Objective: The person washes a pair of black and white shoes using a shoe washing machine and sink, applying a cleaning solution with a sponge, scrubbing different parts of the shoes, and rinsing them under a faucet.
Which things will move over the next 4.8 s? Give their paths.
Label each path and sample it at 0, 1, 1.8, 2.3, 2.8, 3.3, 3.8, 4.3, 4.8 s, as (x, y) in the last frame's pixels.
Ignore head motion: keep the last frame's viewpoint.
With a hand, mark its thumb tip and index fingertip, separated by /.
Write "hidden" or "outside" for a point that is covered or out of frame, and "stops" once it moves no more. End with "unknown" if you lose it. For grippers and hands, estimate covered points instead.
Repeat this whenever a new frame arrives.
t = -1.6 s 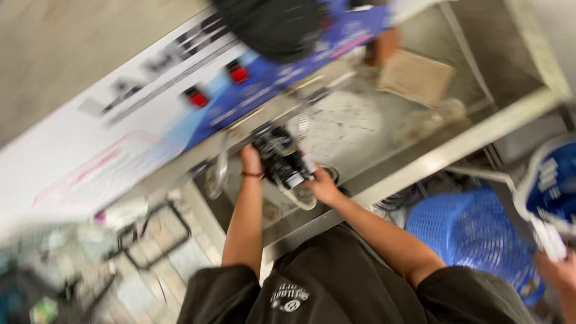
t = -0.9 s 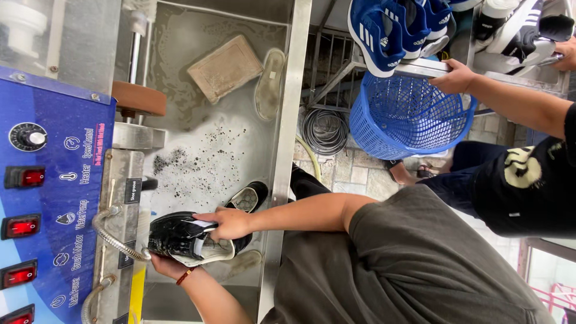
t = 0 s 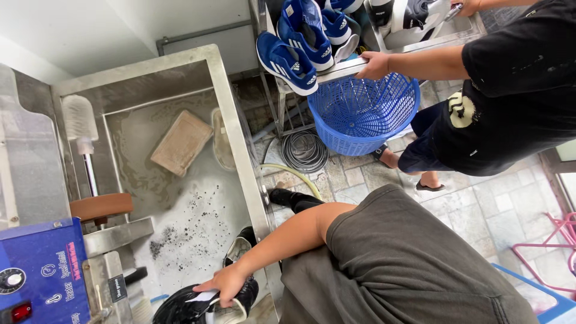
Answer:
black sneaker with white tag: (198, 309) (214, 289) (200, 286) (183, 293) (174, 294) (182, 287) (179, 292) (170, 289) (168, 291)
left hand: (158, 304)/(162, 288) (184, 266)/(188, 256) (169, 302)/(169, 297) (165, 307)/(166, 294) (165, 301)/(158, 298) (179, 296)/(169, 297) (174, 308)/(184, 310) (169, 296)/(162, 289) (173, 298)/(153, 296)
right hand: (230, 303)/(196, 288) (238, 282)/(212, 269) (202, 283)/(185, 282) (173, 297)/(151, 288) (162, 301)/(159, 289) (159, 297)/(154, 276) (167, 290)/(167, 289) (160, 283)/(157, 279) (176, 277)/(164, 275)

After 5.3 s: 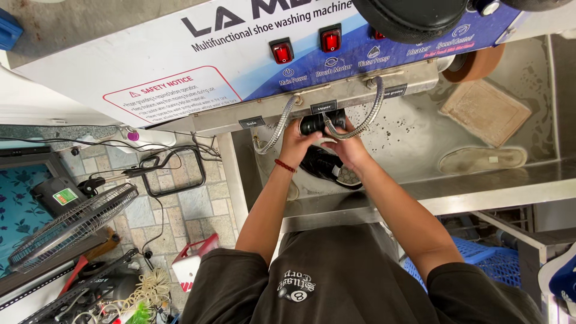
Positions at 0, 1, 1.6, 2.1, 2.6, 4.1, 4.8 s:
black sneaker with white tag: (322, 123) (324, 149) (330, 147) (331, 141) (336, 144) (334, 133) (341, 137)
left hand: (321, 134)/(318, 119) (311, 116)/(309, 119) (306, 124)/(303, 118) (303, 126)/(302, 118) (306, 123)/(304, 115) (312, 123)/(307, 120) (310, 125)/(314, 122)
right hand: (332, 127)/(330, 114) (323, 136)/(324, 119) (339, 126)/(332, 111) (344, 115)/(332, 114) (355, 123)/(341, 113) (352, 121)/(335, 110) (341, 165)/(342, 144)

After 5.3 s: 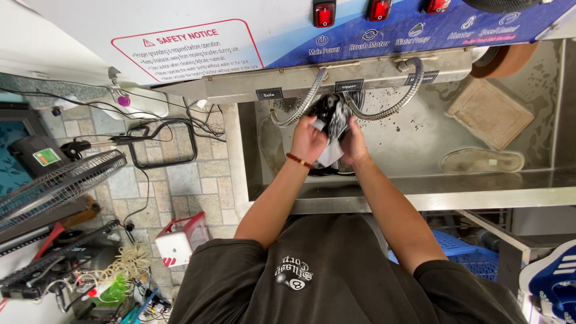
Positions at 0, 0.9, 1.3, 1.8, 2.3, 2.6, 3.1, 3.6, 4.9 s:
black sneaker with white tag: (332, 121) (336, 136) (338, 135) (338, 133) (353, 138) (355, 142) (346, 153) (349, 157) (342, 111)
left hand: (318, 115)/(324, 112) (298, 93)/(318, 84) (296, 94)/(323, 87) (311, 122)/(324, 120) (345, 162)/(348, 153) (338, 156)/(335, 146) (325, 163)/(324, 156) (301, 159)/(308, 148) (336, 107)/(332, 98)
right hand: (355, 116)/(336, 110) (343, 114)/(329, 114) (342, 112)/(329, 113) (349, 133)/(336, 135) (361, 146)/(348, 142) (364, 148)/(352, 140) (355, 161)/(361, 144) (361, 171)/(365, 154) (354, 98)/(349, 87)

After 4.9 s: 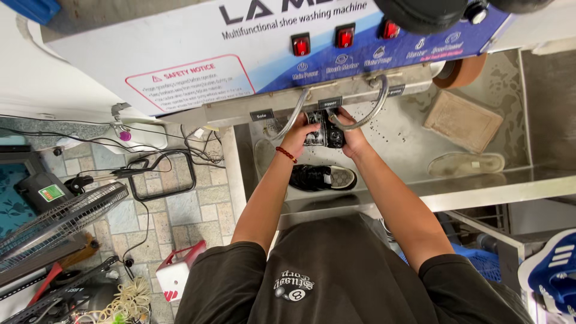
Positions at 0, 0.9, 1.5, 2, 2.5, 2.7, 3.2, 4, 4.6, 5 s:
black sneaker with white tag: (324, 130) (329, 143) (323, 122) (314, 146) (327, 153) (332, 149) (331, 137) (333, 127) (320, 143) (319, 135)
left hand: (318, 127)/(314, 119) (328, 149)/(324, 121) (317, 128)/(315, 116) (309, 119)/(306, 118) (316, 123)/(315, 121) (312, 128)/(309, 120) (304, 123)/(298, 127) (302, 114)/(301, 112) (311, 149)/(298, 119) (304, 133)/(302, 127)
right hand: (332, 118)/(327, 108) (344, 147)/(338, 121) (331, 136)/(332, 120) (321, 142)/(323, 116) (329, 122)/(326, 119) (335, 115)/(326, 119) (344, 109)/(330, 115) (337, 110)/(325, 112) (342, 132)/(335, 117) (323, 155)/(328, 113)

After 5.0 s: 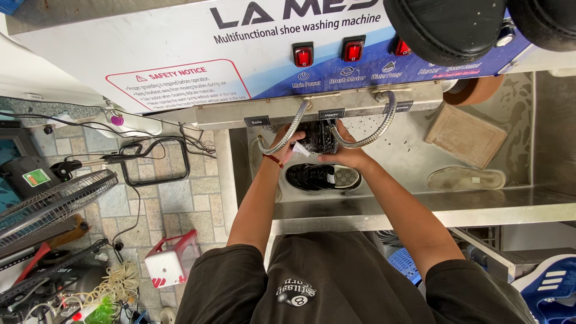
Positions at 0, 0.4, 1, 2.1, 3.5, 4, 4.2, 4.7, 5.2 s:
black sneaker with white tag: (318, 138) (317, 149) (328, 159) (325, 150) (320, 157) (318, 143) stops
left hand: (302, 134)/(301, 127) (304, 133)/(301, 137) (320, 116)/(327, 120) (302, 120)/(304, 110) (315, 128)/(307, 119) (306, 125)/(307, 126) (303, 122)/(310, 124) (301, 138)/(305, 136) (306, 134)/(304, 127)
right hand: (320, 160)/(330, 117) (317, 161)/(321, 134) (343, 155)/(330, 150) (336, 160)/(335, 138) (337, 161)/(346, 152) (331, 143)/(338, 125) (325, 138)/(326, 122) (326, 142)/(327, 126) (321, 130)/(321, 130)

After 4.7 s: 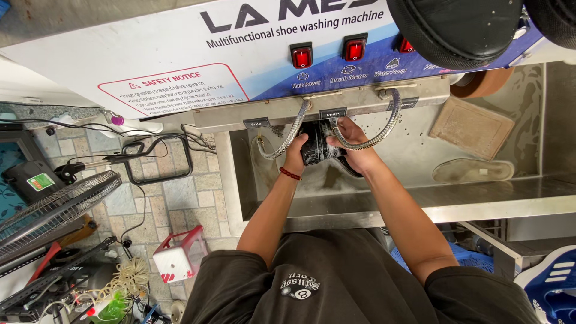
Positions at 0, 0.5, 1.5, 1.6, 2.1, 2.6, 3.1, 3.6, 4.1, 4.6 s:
black sneaker with white tag: (320, 142) (320, 141) (320, 133) (321, 135) (317, 143) (315, 150) (317, 156) (315, 153) (317, 152) (321, 162)
left hand: (305, 136)/(309, 134) (310, 132)/(307, 125) (301, 120)/(303, 127) (303, 116)/(304, 124) (303, 115)/(305, 121) (301, 122)/(303, 120) (317, 126)/(311, 114) (314, 127)/(307, 110) (312, 137)/(313, 131) (317, 167)/(308, 131)
right hand: (331, 140)/(331, 124) (325, 128)/(325, 128) (332, 118)/(334, 118) (332, 118)/(336, 122) (339, 123)/(342, 124) (336, 124)/(335, 127) (334, 120)/(331, 116) (328, 129)/(325, 124) (338, 127)/(333, 118) (335, 142)/(330, 132)

